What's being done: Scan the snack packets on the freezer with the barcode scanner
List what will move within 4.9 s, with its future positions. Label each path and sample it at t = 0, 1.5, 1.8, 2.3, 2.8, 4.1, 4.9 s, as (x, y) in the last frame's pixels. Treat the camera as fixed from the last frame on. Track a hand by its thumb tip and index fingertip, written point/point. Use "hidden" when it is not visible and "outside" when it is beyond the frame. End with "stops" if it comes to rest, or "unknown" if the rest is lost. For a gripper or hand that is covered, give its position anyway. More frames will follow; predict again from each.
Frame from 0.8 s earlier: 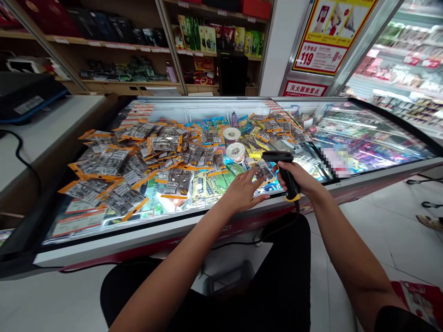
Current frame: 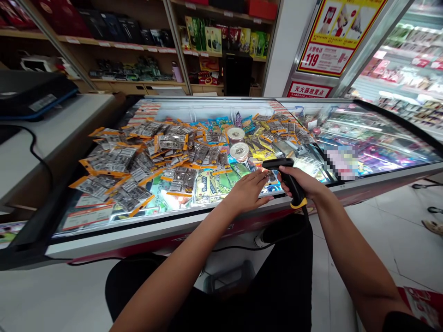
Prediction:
black barcode scanner: (287, 175) (303, 189) (303, 187) (305, 187) (316, 155) (288, 155) (290, 152)
orange-edged snack packet: (260, 174) (264, 173) (263, 171) (263, 172) (222, 153) hidden hidden
orange-edged snack packet: hidden hidden hidden hidden hidden (249, 144) (230, 146)
left hand: (272, 199)/(272, 179) (273, 198)/(271, 181) (272, 196)/(270, 178) (271, 194)/(267, 178) (247, 166)/(233, 158) (267, 175)/(258, 153) (260, 163)/(243, 149)
right hand: (279, 168)/(279, 180) (294, 182)/(296, 196) (295, 181)/(296, 194) (300, 181)/(299, 194) (319, 146)/(309, 150) (287, 150)/(285, 160) (290, 147)/(286, 155)

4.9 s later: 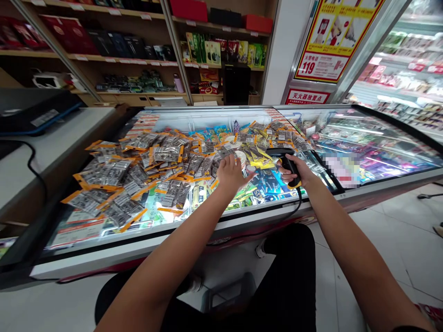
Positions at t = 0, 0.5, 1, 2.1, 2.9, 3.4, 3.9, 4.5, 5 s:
black barcode scanner: (287, 161) (281, 144) (280, 148) (285, 148) (281, 141) (276, 152) stops
orange-edged snack packet: hidden (246, 141) (254, 145) (232, 145) (224, 144) (224, 144) (224, 144) hidden hidden
orange-edged snack packet: hidden hidden hidden hidden (254, 150) (252, 151) (252, 151) (233, 146) (232, 145)
left hand: (257, 173)/(239, 159) (255, 151)/(245, 139) (263, 165)/(258, 152) (255, 164)/(242, 153) (260, 171)/(259, 157) (259, 174)/(255, 161) (259, 174)/(255, 160) (254, 164)/(242, 154) (258, 165)/(246, 154)
right hand: (287, 156)/(283, 165) (283, 138)/(278, 143) (278, 143)/(276, 149) (283, 141)/(279, 150) (283, 134)/(278, 141) (272, 144)/(271, 155) (273, 145)/(272, 155) (274, 143)/(274, 151) (271, 145)/(269, 151)

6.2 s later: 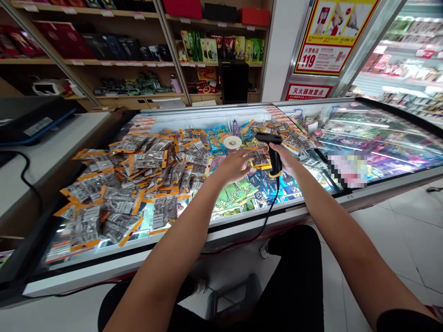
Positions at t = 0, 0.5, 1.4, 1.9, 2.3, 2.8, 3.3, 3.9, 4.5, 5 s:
black barcode scanner: (273, 149) (276, 156) (283, 143) (268, 131) (273, 135) (272, 143) (274, 154) (277, 142) (284, 129) (273, 142)
orange-edged snack packet: (259, 158) (243, 152) (215, 149) hidden hidden hidden hidden hidden hidden hidden
orange-edged snack packet: hidden hidden hidden hidden (256, 159) (254, 157) (241, 151) (214, 148) hidden hidden
orange-edged snack packet: hidden hidden hidden hidden hidden hidden hidden hidden (250, 131) (244, 138)
left hand: (253, 168)/(255, 159) (248, 167)/(245, 157) (237, 162)/(226, 147) (246, 167)/(240, 151) (253, 170)/(257, 158) (257, 172)/(261, 161) (251, 172)/(248, 156) (238, 163)/(223, 152) (264, 143)/(257, 131) (264, 157)/(253, 144)
right hand: (270, 143)/(267, 150) (271, 151)/(270, 160) (281, 136)/(279, 143) (263, 128)/(264, 131) (269, 129)/(269, 135) (269, 141)/(268, 147) (269, 152)/(273, 161) (272, 138)/(272, 147) (283, 124)/(281, 128) (267, 139)/(269, 144)

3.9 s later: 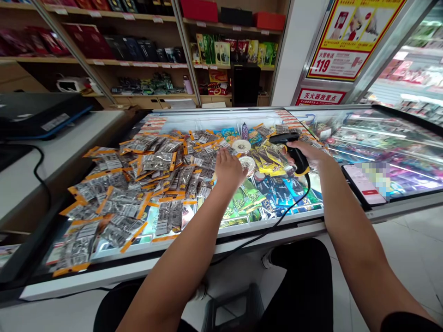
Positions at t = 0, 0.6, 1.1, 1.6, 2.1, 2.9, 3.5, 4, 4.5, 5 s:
black barcode scanner: (292, 149) (300, 136) (287, 149) (282, 155) (308, 136) (285, 151) (284, 149) (302, 143) (282, 146) (286, 153)
orange-edged snack packet: hidden (262, 135) (256, 143) (244, 149) (224, 146) hidden hidden hidden hidden hidden
orange-edged snack packet: hidden hidden hidden hidden hidden (247, 150) (242, 150) (229, 149) hidden hidden
left hand: (248, 169)/(233, 156) (276, 149)/(269, 135) (276, 164)/(265, 149) (264, 177)/(253, 159) (253, 170)/(235, 153) (267, 181)/(257, 161) (265, 176)/(251, 159) (259, 173)/(247, 154) (271, 186)/(269, 165) (269, 182)/(263, 161)
right hand: (287, 145)/(286, 155) (300, 130)/(297, 134) (282, 146)/(283, 150) (277, 153)/(280, 159) (303, 134)/(304, 140) (280, 146)/(280, 155) (279, 147)/(279, 152) (297, 139)/(299, 146) (277, 145)/(275, 149) (282, 152)/(283, 159)

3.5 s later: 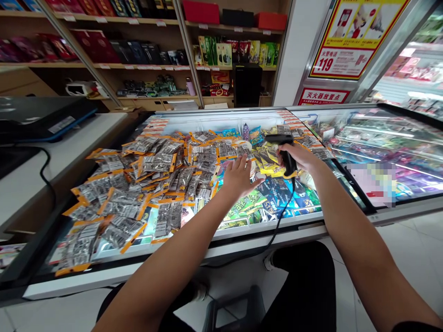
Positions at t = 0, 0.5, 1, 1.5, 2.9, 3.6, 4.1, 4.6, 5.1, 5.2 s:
black barcode scanner: (284, 150) (303, 143) (282, 147) (286, 154) (299, 141) (287, 145) (284, 159) (302, 136) (322, 125) (320, 126)
orange-edged snack packet: (242, 151) (229, 151) hidden hidden hidden hidden hidden hidden hidden hidden
orange-edged snack packet: hidden hidden (261, 162) (254, 160) (228, 149) hidden hidden hidden hidden hidden
orange-edged snack packet: hidden hidden hidden hidden hidden (254, 157) (247, 155) (231, 153) hidden hidden
left hand: (265, 178)/(251, 160) (258, 174)/(247, 155) (271, 188)/(269, 166) (269, 184)/(263, 162) (258, 170)/(237, 149) (268, 185)/(262, 163) (268, 183)/(259, 162) (260, 170)/(245, 155) (297, 145)/(296, 130) (300, 143)/(298, 130)
right hand: (279, 148)/(279, 153) (298, 139)/(300, 147) (277, 146)/(275, 150) (282, 154)/(283, 161) (298, 139)/(298, 145) (285, 144)/(282, 147) (278, 157)/(281, 165) (301, 129)/(298, 136) (332, 117)/(321, 123) (331, 117)/(318, 124)

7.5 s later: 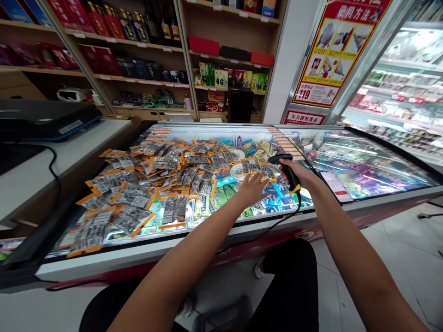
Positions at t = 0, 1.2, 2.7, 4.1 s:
black barcode scanner: (286, 168) (257, 162) (241, 177) (231, 189)
orange-edged snack packet: (253, 167) (208, 153) hidden hidden
left hand: (270, 194)/(270, 180) (226, 164)/(221, 151) (202, 179)/(198, 166) (125, 174)/(146, 209)
right hand: (280, 161)/(281, 171) (256, 154)/(251, 161) (233, 183)/(242, 182) (254, 158)/(242, 184)

